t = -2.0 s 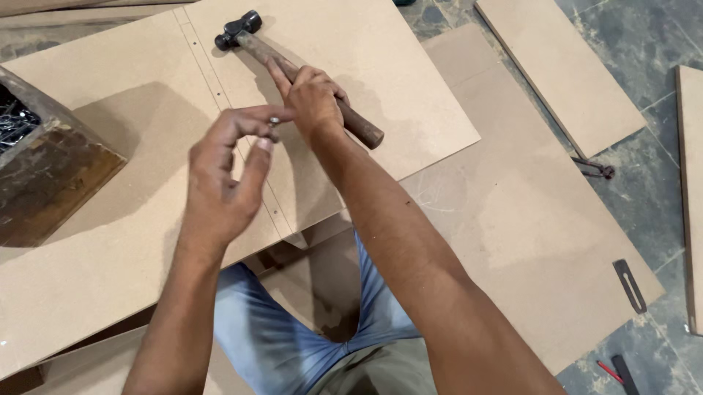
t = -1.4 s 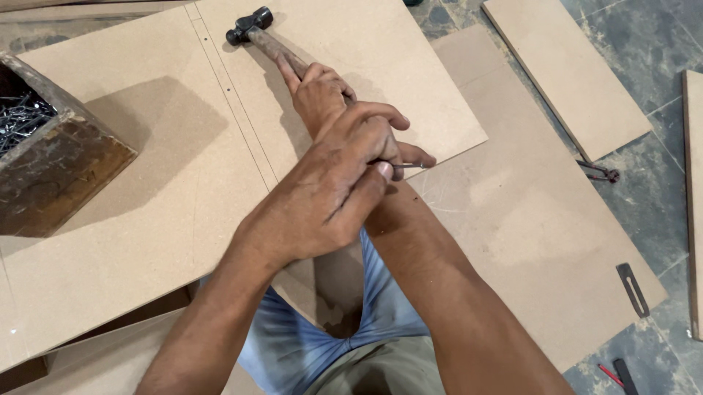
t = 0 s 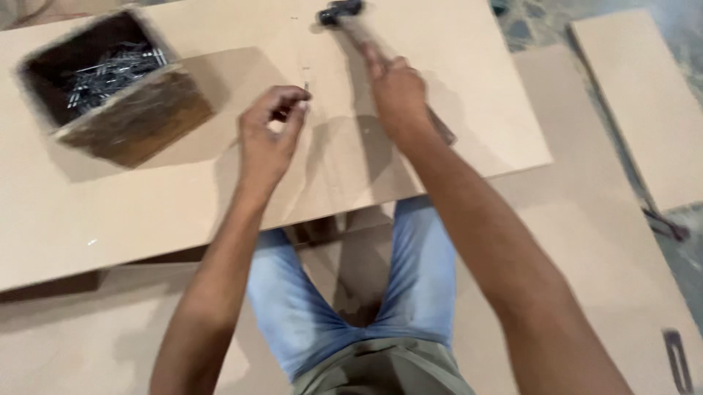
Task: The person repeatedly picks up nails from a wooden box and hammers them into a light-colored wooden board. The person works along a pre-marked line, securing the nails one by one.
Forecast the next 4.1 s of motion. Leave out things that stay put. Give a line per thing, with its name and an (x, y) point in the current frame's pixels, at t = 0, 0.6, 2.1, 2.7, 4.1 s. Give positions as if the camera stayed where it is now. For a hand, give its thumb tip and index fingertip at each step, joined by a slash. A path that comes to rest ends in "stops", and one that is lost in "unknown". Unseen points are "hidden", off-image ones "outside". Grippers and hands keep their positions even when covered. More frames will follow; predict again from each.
ball-peen hammer with wooden handle: (379, 64) (406, 67) (404, 72) (405, 73) (420, 111)
steel nail: (306, 91) (318, 131) stops
left hand: (305, 105)/(306, 97) (319, 137)/(317, 131) (325, 140)/(324, 136) (326, 140)/(324, 135) (325, 147)/(324, 142)
right hand: (387, 86)/(369, 41) (413, 100)/(415, 38) (410, 106)/(421, 91) (410, 103)/(420, 89) (442, 161)/(457, 157)

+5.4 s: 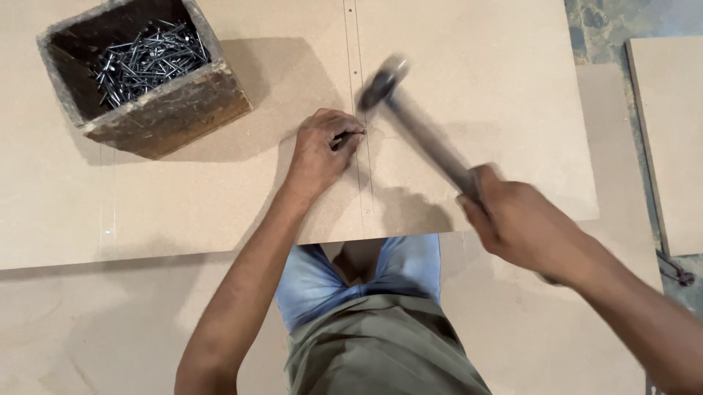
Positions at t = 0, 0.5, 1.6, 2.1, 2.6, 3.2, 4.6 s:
ball-peen hammer with wooden handle: (445, 162) (451, 159) (503, 125) (432, 162) (451, 141) (445, 163) (442, 138)
left hand: (360, 139)/(360, 131) (353, 137)/(356, 126) (352, 197)/(355, 177) (349, 199)/(354, 176) (355, 239)/(362, 232) (359, 204)/(359, 196) (368, 183)/(361, 170)
right hand: (462, 201)/(478, 190) (465, 191)/(479, 176) (477, 163)/(501, 142) (442, 193)/(462, 181) (458, 185)/(478, 165) (453, 210)/(471, 187) (464, 225)/(483, 190)

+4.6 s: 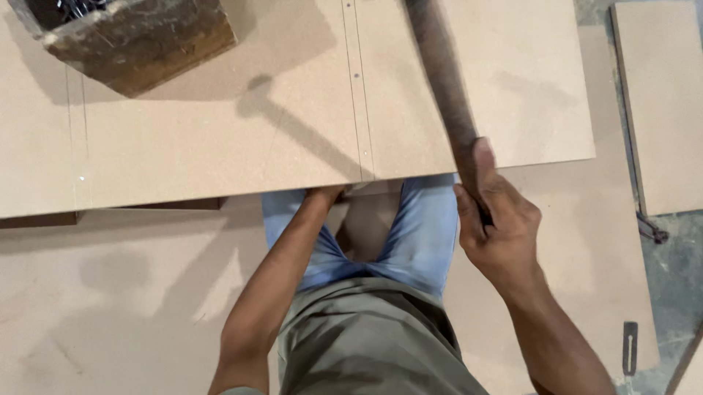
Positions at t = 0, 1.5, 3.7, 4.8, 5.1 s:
ball-peen hammer with wooden handle: (448, 88) (423, 115) (419, 41) (470, 49) (472, 73)
worn wooden box of nails: (126, 24) (126, 24) outside outside outside
left hand: (356, 154)/(349, 141) (344, 166)/(348, 141) outside outside outside
right hand: (460, 189)/(487, 147) (445, 197)/(456, 148) (402, 68)/(401, 71) (459, 71)/(453, 77) (456, 99)/(451, 109)

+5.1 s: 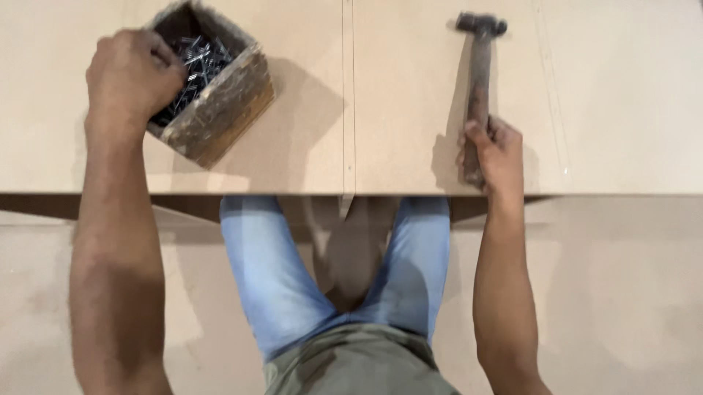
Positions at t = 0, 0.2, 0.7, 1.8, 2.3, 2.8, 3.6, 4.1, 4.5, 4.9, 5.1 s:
ball-peen hammer with wooden handle: (479, 97) (481, 98) (440, 64) (427, 62) (427, 67) (427, 69) (428, 71) (489, 90) (444, 125) (446, 122) (450, 124)
worn wooden box of nails: (198, 84) (145, 72) stops
steel nail: hidden hidden (307, 111) (362, 82) (363, 84) stops
left hand: (168, 67)/(171, 59) (102, 46)/(105, 38) (297, 120)/(295, 110) (358, 89)/(359, 87) (360, 90)/(362, 89) (362, 93)/(363, 91) (361, 96)/(363, 93) (363, 97)/(361, 91) (363, 90)/(361, 82) (362, 93)/(363, 87) (361, 93)/(363, 88)
right hand: (470, 120)/(467, 129) (472, 126)/(469, 134) (429, 99)/(427, 102) (416, 96)/(416, 100) (415, 98)/(416, 101) (415, 100)/(416, 102) (421, 104)/(419, 104) (478, 112)/(477, 106) (445, 153)/(454, 160) (449, 154)/(452, 158) (454, 159)/(454, 157)

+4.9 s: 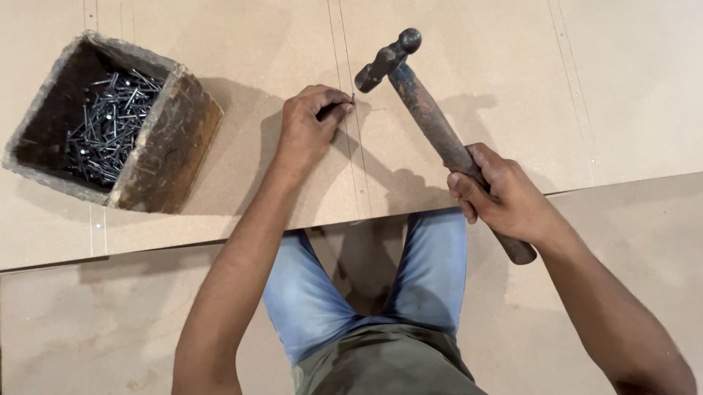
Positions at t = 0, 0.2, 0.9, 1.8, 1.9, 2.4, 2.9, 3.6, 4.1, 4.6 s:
ball-peen hammer with wooden handle: (445, 139) (450, 140) (464, 117) (462, 111) (445, 137) (446, 124) (457, 102) (440, 129) (487, 89) (560, 70)
right hand: (452, 175)/(454, 177) (457, 179)/(457, 175) (474, 162)/(483, 148) (466, 155)/(476, 145) (457, 165)/(470, 157) (456, 156)/(474, 148) (470, 149)/(488, 128) (458, 165)/(477, 151) (482, 133)/(499, 121) (515, 111)/(521, 104)

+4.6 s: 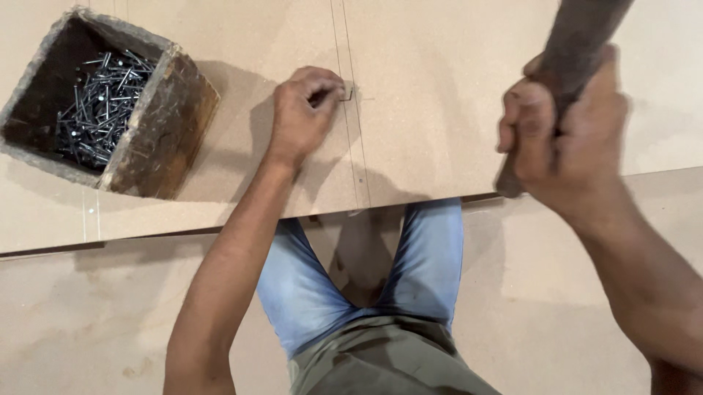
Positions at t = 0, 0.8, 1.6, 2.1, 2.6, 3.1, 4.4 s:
ball-peen hammer with wooden handle: (573, 49) (546, 75) (558, 79) (421, 134) (427, 122) (419, 127) (436, 133)
left hand: (340, 92)/(342, 88) (316, 145)/(314, 125) (312, 145)/(311, 125) (315, 138)/(312, 117) (314, 137)/(309, 114) (331, 166)/(327, 144) (363, 214)/(356, 183)
right hand: (524, 94)/(531, 87) (507, 113)/(521, 108) (503, 109)/(518, 101) (437, 163)/(454, 148) (437, 152)/(453, 139) (458, 207)/(469, 163) (464, 219)/(482, 186)

